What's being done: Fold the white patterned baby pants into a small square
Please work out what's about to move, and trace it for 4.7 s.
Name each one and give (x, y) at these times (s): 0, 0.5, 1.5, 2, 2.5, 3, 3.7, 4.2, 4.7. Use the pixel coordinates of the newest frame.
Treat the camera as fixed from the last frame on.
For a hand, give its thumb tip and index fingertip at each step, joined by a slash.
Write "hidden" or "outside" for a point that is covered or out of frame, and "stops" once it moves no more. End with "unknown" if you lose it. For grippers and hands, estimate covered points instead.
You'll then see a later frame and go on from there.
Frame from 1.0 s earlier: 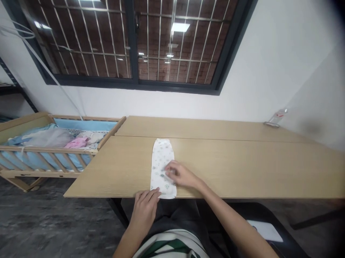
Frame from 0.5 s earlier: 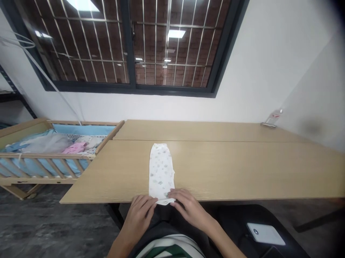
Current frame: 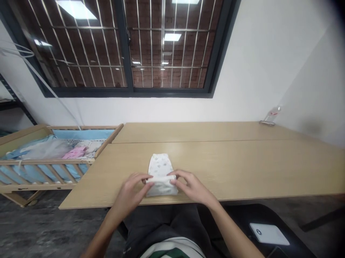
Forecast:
white patterned baby pants: (161, 176) (161, 169) (160, 169) (160, 169) (160, 169) (163, 173) (163, 168) stops
left hand: (151, 182)/(152, 178) (155, 153)/(155, 153) (166, 192)/(161, 181) (165, 192)/(161, 180) (152, 181)/(156, 181) (153, 178)/(155, 180) (152, 170)/(149, 168) (169, 173)/(163, 161) (161, 177)/(159, 167)
right hand: (171, 180)/(167, 177) (166, 152)/(166, 152) (151, 170)/(148, 162) (153, 162)/(152, 154) (160, 162)/(158, 161) (171, 177)/(167, 177) (170, 163)/(172, 159) (164, 174)/(161, 161) (168, 172)/(169, 157)

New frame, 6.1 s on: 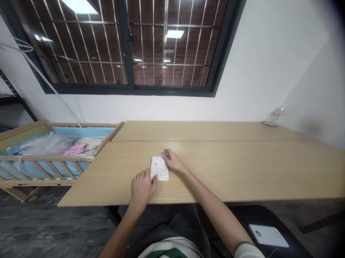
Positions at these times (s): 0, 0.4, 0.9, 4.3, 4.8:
white patterned baby pants: (160, 168) (158, 168) (158, 168) (84, 248) (121, 212)
left hand: (155, 175)/(151, 173) (169, 191)/(166, 181) (170, 190)/(162, 177) unknown
right hand: (162, 155)/(162, 150) (153, 180)/(145, 171) (158, 168)/(152, 161) (111, 236)/(104, 237) (154, 179)/(145, 174)

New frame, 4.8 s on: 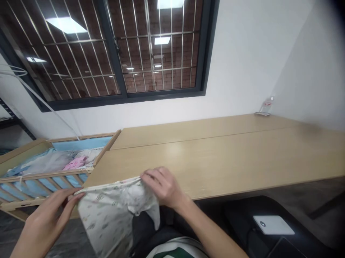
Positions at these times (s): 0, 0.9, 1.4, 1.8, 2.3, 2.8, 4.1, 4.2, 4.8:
white patterned baby pants: (116, 214) (162, 176) (161, 171) (159, 171) (158, 171) (157, 171) (141, 176) (140, 176) (131, 172)
left hand: (85, 192)/(84, 184) (150, 163)/(148, 160) (152, 155)/(149, 151) (193, 194)/(183, 190) (192, 194)/(188, 192) (190, 192)/(188, 194) (140, 197)/(139, 209) (138, 198)/(137, 211) (153, 213)/(150, 201)
right hand: (149, 181)/(140, 177) (173, 157)/(169, 157) (171, 150)/(168, 148) (170, 149)/(171, 146) (172, 148)/(172, 145) (172, 148)/(173, 146) (143, 151)/(142, 150) (143, 153)/(142, 151) (129, 176)/(127, 166)

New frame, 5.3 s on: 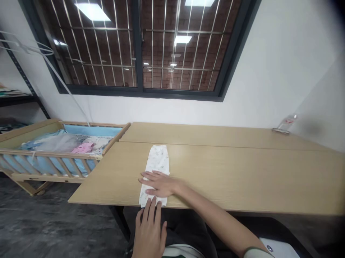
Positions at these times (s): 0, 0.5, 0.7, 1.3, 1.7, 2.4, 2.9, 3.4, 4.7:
white patterned baby pants: (156, 173) (156, 173) (156, 173) (156, 173) (156, 173) (170, 171) (167, 168) (167, 165) (167, 165)
left hand: (165, 219)/(162, 202) (163, 216)/(162, 201) (161, 213)/(162, 201) (159, 209)/(163, 203) (148, 206)/(158, 205) (158, 161)/(158, 161) (160, 153)/(160, 152) (171, 192)/(165, 185) (170, 193)/(167, 176)
right hand: (146, 193)/(139, 179) (151, 158)/(150, 151) (153, 155)/(153, 148) (166, 160)/(164, 159) (174, 212)/(168, 200) (176, 164)/(173, 161) (170, 154)/(171, 148) (157, 179)/(148, 170) (162, 159)/(161, 150)

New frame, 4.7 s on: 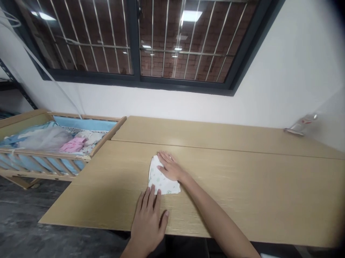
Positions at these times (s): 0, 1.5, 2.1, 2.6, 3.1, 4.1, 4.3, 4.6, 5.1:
white patterned baby pants: (162, 177) (162, 177) (162, 177) (165, 176) (164, 164) (162, 162) stops
left hand: (164, 210)/(162, 190) (159, 207)/(160, 192) (157, 204)/(159, 191) (152, 186)/(155, 185) (157, 160)/(155, 160) (166, 168)/(164, 153) (162, 169)/(157, 155) (162, 171)/(158, 154) (157, 169)/(161, 159)
right hand: (158, 166)/(157, 154) (173, 153)/(171, 153) (173, 153)/(172, 153) (169, 165)/(166, 164) (170, 163)/(168, 163) (162, 166)/(158, 155) (164, 167)/(163, 155) (165, 168)/(168, 154) (171, 168)/(165, 155)

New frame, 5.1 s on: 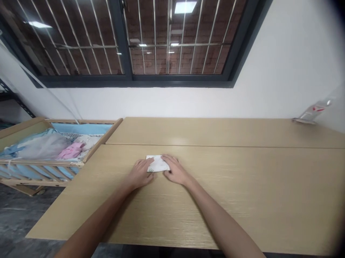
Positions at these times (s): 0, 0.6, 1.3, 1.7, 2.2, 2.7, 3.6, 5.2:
white patterned baby pants: (158, 163) (159, 170) (158, 167) (158, 167) (158, 167) (158, 167) (152, 195) outside
left hand: (152, 172)/(155, 161) (152, 169)/(151, 165) (162, 186)/(164, 179) (165, 194)/(166, 187) (165, 189)/(166, 180) (152, 169)/(151, 170) (145, 194)/(140, 200) unknown
right hand: (167, 170)/(160, 157) (168, 157)/(171, 153) (162, 168)/(157, 157) (154, 177)/(146, 171) (160, 163)/(157, 153) (170, 154)/(168, 146) (154, 189)/(155, 185) outside

